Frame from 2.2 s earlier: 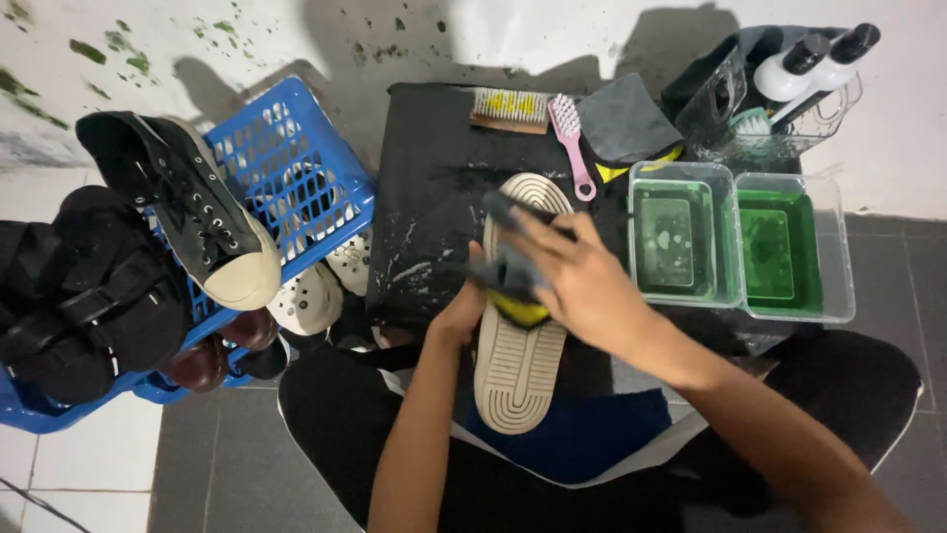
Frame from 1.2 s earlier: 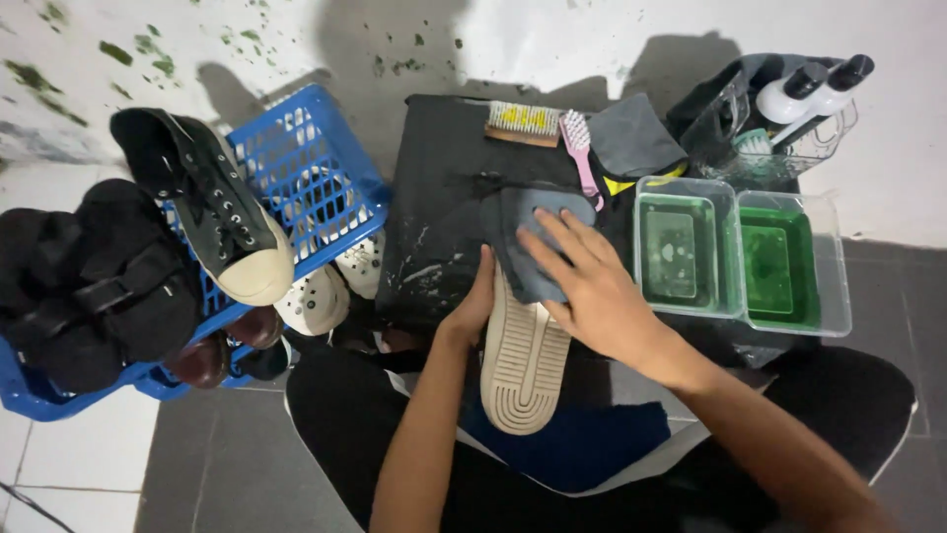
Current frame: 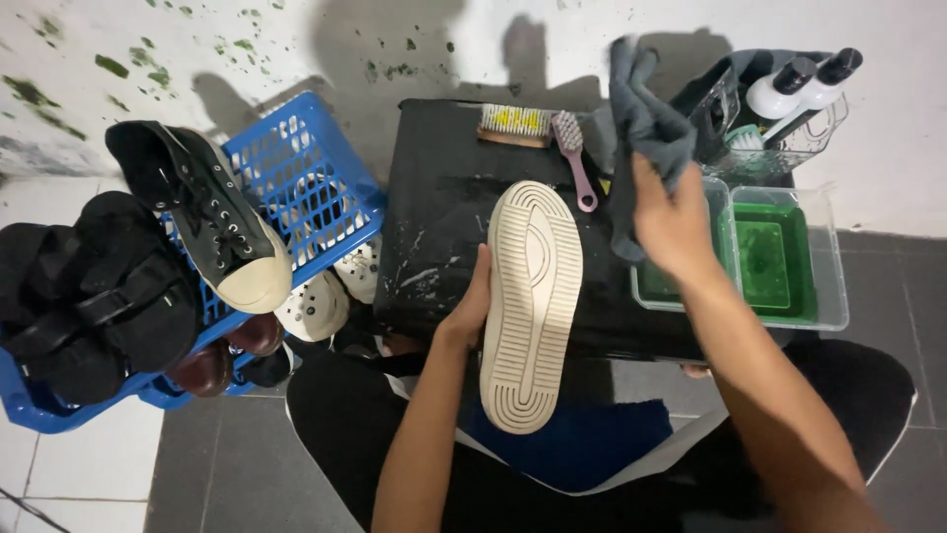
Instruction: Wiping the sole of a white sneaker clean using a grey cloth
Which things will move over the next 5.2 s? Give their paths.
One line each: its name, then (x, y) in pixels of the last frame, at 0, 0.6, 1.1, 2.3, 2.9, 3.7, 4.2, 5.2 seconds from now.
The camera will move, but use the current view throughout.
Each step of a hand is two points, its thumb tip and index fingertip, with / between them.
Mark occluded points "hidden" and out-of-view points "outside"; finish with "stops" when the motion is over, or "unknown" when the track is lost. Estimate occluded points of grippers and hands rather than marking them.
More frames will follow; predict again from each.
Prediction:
white sneaker with cream sole: (530, 306) (526, 299) (532, 305) (520, 295) (523, 282) (538, 281) stops
grey cloth with yellow underside: (645, 136) (525, 256) (575, 170) (658, 271) (524, 269) (584, 127) (542, 208) (567, 266)
left hand: (485, 240)/(509, 245) (487, 231)/(505, 245) (488, 239)/(505, 249) (461, 233)/(514, 233) (471, 220)/(513, 230) (487, 226)/(513, 233) (494, 224)/(525, 244) (484, 229)/(526, 237)
right hand: (635, 154)/(626, 134) (547, 317)/(495, 251) (568, 170)/(553, 166) (706, 249)/(676, 275) (545, 329)/(492, 268) (574, 179)/(578, 117) (549, 267)/(519, 192) (584, 332)/(546, 257)

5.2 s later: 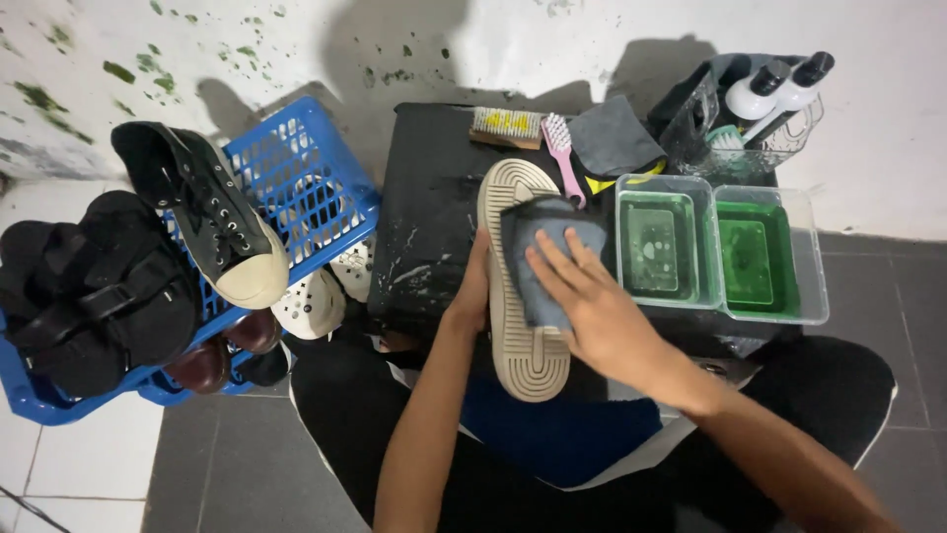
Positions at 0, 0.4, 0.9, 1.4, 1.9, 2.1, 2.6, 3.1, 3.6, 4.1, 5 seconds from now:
grey cloth with yellow underside: (550, 258) (540, 291) (537, 161) (531, 271) (527, 204) (530, 220) (522, 261) (541, 241) (528, 287) (544, 220) (537, 233)
left hand: (474, 226)/(516, 235) (465, 223)/(507, 232) (477, 225)/(505, 232) (469, 235)/(511, 226) (483, 229)/(507, 238) (483, 231)/(506, 240) (478, 230)/(509, 235) (469, 231)/(512, 233) (455, 224)/(508, 226) (474, 229)/(517, 236) (492, 232)/(520, 252)
right hand: (567, 322)/(530, 248) (552, 346)/(518, 279) (564, 205)/(537, 140) (570, 327)/(500, 287) (560, 247)/(508, 195) (552, 276)/(507, 217) (544, 320)/(504, 262) (574, 286)/(528, 239) (566, 344)/(522, 282) (585, 259)/(548, 199) (556, 263)/(542, 190)

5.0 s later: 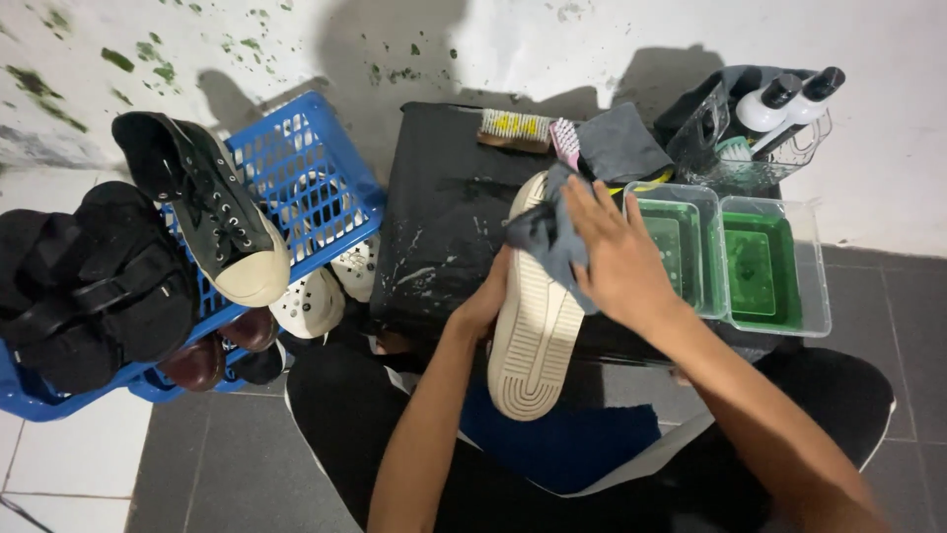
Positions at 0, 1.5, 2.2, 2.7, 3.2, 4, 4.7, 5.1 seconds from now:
grey cloth with yellow underside: (556, 234) (541, 245) (628, 159) (559, 196) (536, 253) (547, 240) (557, 178) (568, 194)
left hand: (506, 231)/(531, 252) (517, 247)/(533, 259) (509, 235)/(529, 242) (517, 225)/(532, 241) (499, 235)/(517, 253) (504, 237)/(523, 247) (511, 233)/(526, 240) (513, 228)/(530, 240)
right hand: (574, 265)/(563, 190) (552, 297)/(529, 214) (649, 203)/(652, 180) (545, 234)/(541, 164) (565, 294)/(532, 252) (546, 290)/(517, 216) (562, 195)/(561, 137) (552, 233)/(539, 165)

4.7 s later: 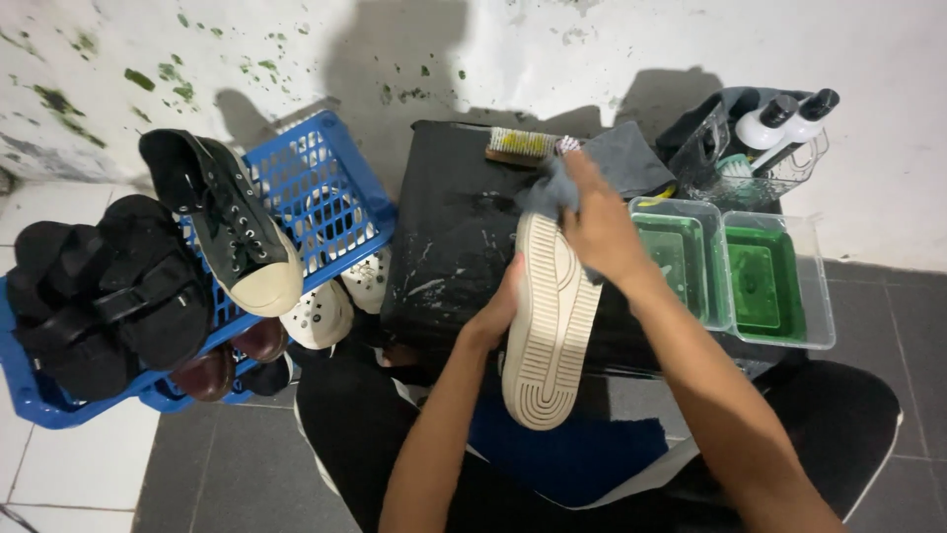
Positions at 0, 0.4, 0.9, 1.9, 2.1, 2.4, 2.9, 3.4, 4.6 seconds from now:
white sneaker with cream sole: (552, 311) (554, 307) (550, 315) (438, 333) (491, 333) (554, 302) stops
grey cloth with yellow underside: (562, 195) (574, 211) (556, 215) (444, 226) (507, 259) (572, 291) (555, 211) (570, 292) (649, 159)
left hand: (518, 248)/(532, 255) (520, 244)/(536, 255) (522, 241)/(531, 259) (412, 282)/(421, 293) (456, 271)/(468, 282) (518, 248)/(537, 256) (529, 251)/(536, 267) (515, 249)/(548, 270) (517, 246)/(545, 263)
right hand: (567, 211)/(565, 156) (558, 248)/(545, 184) (562, 253)/(543, 199) (465, 274)/(451, 223) (505, 311)/(482, 239) (576, 347)/(540, 278) (574, 249)/(547, 184) (575, 334)/(545, 274) (653, 199)/(666, 134)

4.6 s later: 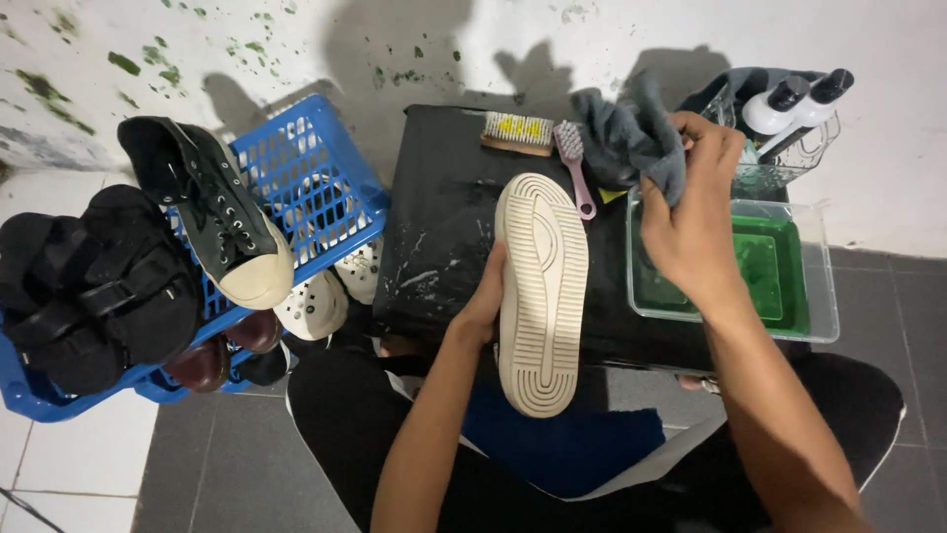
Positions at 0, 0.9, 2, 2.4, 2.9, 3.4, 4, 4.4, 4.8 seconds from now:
grey cloth with yellow underside: (633, 136) (543, 299) (548, 266) (538, 219) (537, 212) (547, 252) (548, 232) (540, 262) (548, 199)
left hand: (500, 230)/(532, 248) (475, 223)/(528, 235) (495, 227)/(521, 234) (501, 230)/(519, 239) (495, 232)/(519, 243) (496, 239)/(521, 247) (497, 232)/(524, 239) (484, 238)/(533, 243) (486, 238)/(529, 247)
right hand: (638, 179)/(651, 108) (577, 353)/(522, 296) (562, 320)/(514, 267) (557, 270)/(523, 194) (551, 260)/(520, 191) (564, 308)/(532, 234) (557, 271)/(531, 204) (589, 297)/(539, 235) (554, 230)/(531, 180)

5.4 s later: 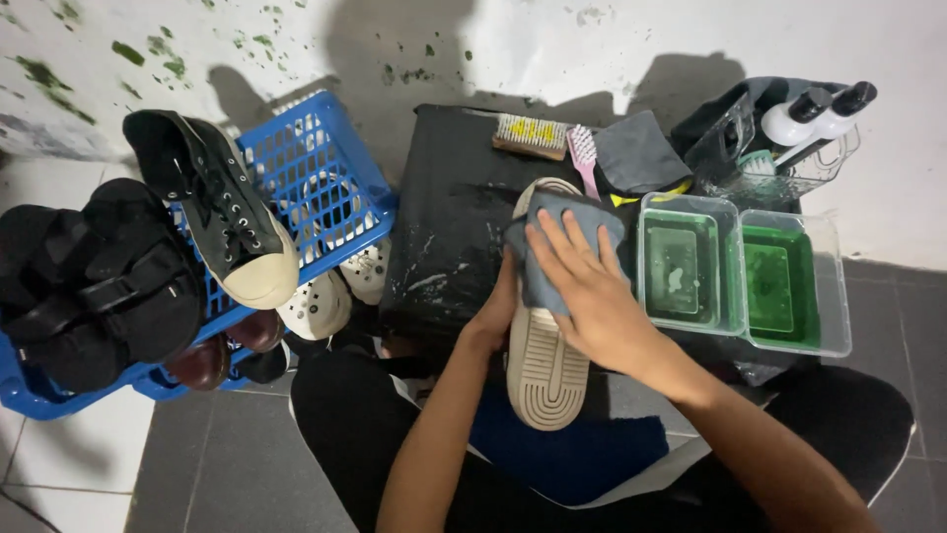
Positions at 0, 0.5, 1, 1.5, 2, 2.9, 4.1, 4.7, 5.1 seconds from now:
grey cloth with yellow underside: (565, 244) (639, 181) (621, 158) (574, 239) (559, 196) (552, 212) (561, 239) (563, 244) (568, 281)
left hand: (515, 240)/(536, 249) (512, 242)/(547, 254) (514, 241)/(549, 253) (519, 238)/(555, 269) (523, 247)/(540, 254) (503, 243)/(537, 248) (498, 235)/(534, 259) (510, 245)/(552, 257) (513, 248)/(550, 259)
right hand: (560, 300)/(532, 227) (660, 146)/(667, 151) (642, 185)/(627, 137) (580, 294)/(548, 218) (575, 228)/(554, 167) (577, 262)/(546, 190) (581, 282)/(545, 219) (582, 292)/(540, 226) (585, 323)/(534, 268)

